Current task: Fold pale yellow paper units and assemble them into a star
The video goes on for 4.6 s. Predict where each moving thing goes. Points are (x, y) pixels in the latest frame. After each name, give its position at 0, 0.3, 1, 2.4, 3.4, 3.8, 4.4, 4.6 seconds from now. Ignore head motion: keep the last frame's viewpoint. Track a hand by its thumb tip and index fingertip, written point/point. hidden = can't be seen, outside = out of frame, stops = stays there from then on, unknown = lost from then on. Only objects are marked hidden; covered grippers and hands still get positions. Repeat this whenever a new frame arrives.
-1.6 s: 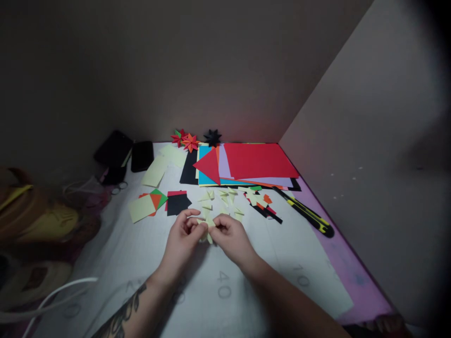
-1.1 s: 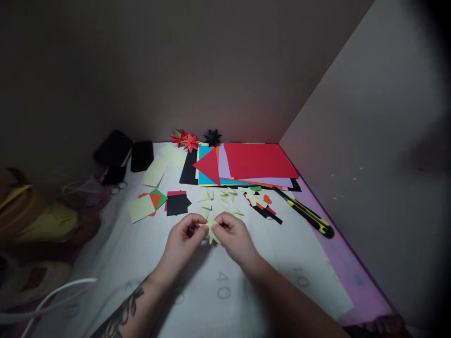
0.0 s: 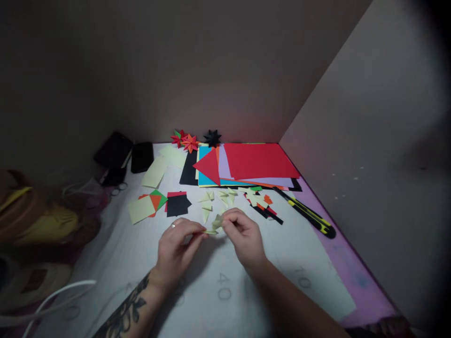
pale yellow partly assembled paper star: (218, 223) (220, 220) (210, 226) stops
pale yellow folded paper unit: (210, 233) (201, 245) (198, 249) stops
left hand: (204, 234)/(207, 233) (199, 234)/(203, 238) (206, 225)/(202, 229) (207, 227)/(207, 229) (209, 226)/(209, 227) (209, 228)/(209, 229) (212, 227)/(209, 228) (210, 227)/(200, 226)
right hand: (223, 221)/(224, 230) (225, 217)/(227, 226) (218, 223)/(217, 232) (212, 225)/(214, 231) stops

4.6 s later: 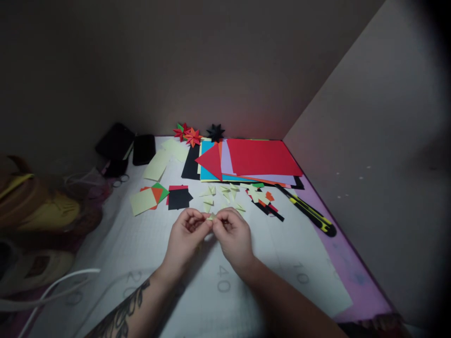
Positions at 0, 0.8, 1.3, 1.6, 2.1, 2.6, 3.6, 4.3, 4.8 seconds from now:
pale yellow folded paper unit: (199, 241) (199, 241) (199, 241) (199, 241) (199, 241) (200, 241) (201, 219) (205, 219) (206, 221)
left hand: (212, 221)/(201, 219) (198, 211)/(188, 210) (206, 219)/(207, 225) (205, 221)/(206, 228) (202, 217)/(202, 228) (197, 237)/(201, 234) (195, 215)/(197, 219) (200, 218)/(200, 223) (201, 218)/(200, 226)

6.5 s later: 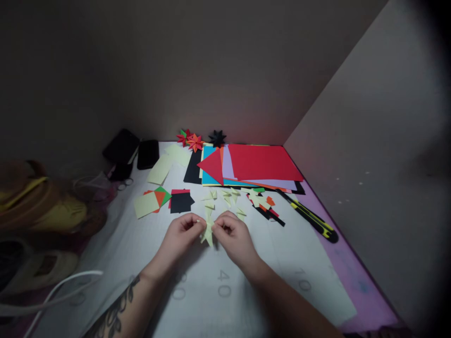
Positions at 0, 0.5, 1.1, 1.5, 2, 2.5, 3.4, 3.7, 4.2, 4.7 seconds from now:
pale yellow folded paper unit: (205, 233) (205, 232) (204, 222) (204, 222) (204, 221) hidden hidden hidden hidden hidden
left hand: (206, 221)/(203, 229) (205, 222)/(204, 228) (206, 221)/(202, 219) (205, 222)/(203, 220) (205, 223)/(204, 217) (205, 225)/(205, 225) (198, 225)/(201, 231) (201, 222)/(199, 226) (204, 225)/(209, 223) (205, 223)/(204, 230)

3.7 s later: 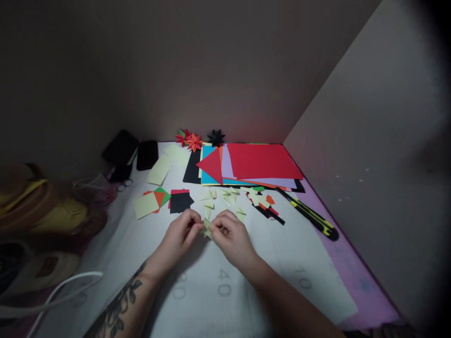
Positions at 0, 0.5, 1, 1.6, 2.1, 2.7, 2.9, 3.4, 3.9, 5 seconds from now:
left hand: (200, 222)/(198, 226) (203, 225)/(208, 223) (204, 223)/(203, 230) (204, 219)/(200, 230) (206, 222)/(203, 231) (206, 222)/(203, 232) (203, 221)/(202, 228) (209, 226)/(202, 237) (208, 230)/(198, 239) (205, 221)/(201, 227)

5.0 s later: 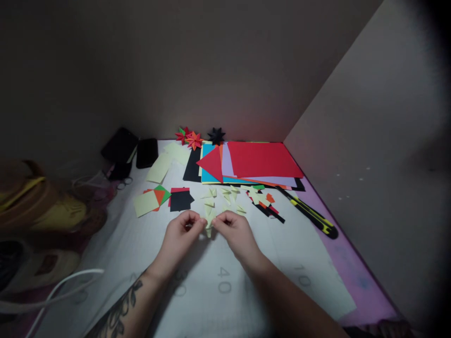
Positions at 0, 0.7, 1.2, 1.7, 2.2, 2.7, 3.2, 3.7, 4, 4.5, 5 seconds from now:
pale yellow partly assembled paper star: (209, 225) (209, 227) (208, 222) (207, 222) (206, 227) (208, 225) (240, 203) (232, 209) (209, 237) (224, 216) (224, 220)
pale yellow folded paper unit: (209, 202) (209, 202) (209, 202) (209, 202) (209, 202) (209, 202) (213, 204) (211, 215) (211, 218) (211, 220) (216, 224)
left hand: (205, 219)/(201, 225) (208, 220)/(201, 229) (209, 224)/(201, 227) (208, 228)/(199, 221) (209, 230)/(204, 223) (208, 230)/(204, 223) (208, 201)/(206, 204) (214, 211)/(209, 204) (211, 211)/(205, 218) (208, 215)/(205, 220) (215, 221)/(211, 222)
right hand: (213, 220)/(216, 227) (214, 221)/(217, 228) (212, 222)/(216, 228) (212, 223)/(217, 230) (212, 225)/(213, 228) (218, 219)/(220, 224) (247, 197)/(249, 204) (238, 208)/(242, 214) (215, 232)/(215, 235) (230, 212)/(234, 218) (227, 217)/(232, 224)

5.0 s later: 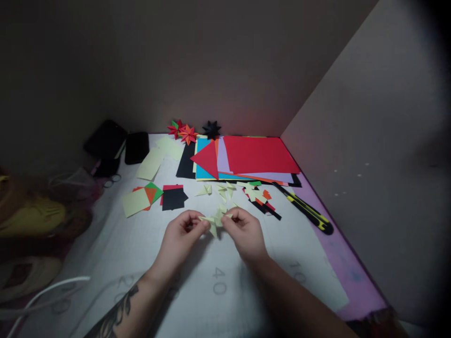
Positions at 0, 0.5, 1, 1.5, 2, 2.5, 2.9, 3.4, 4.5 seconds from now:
pale yellow partly assembled paper star: (219, 220) (218, 221) (216, 223) stops
right hand: (222, 218)/(228, 224) (222, 218)/(228, 225) (218, 219)/(225, 228) (216, 221)/(223, 230) (216, 220)/(223, 230) (216, 220)/(222, 229) (215, 221)/(220, 230) (212, 224)/(217, 232) (215, 226)/(220, 232)

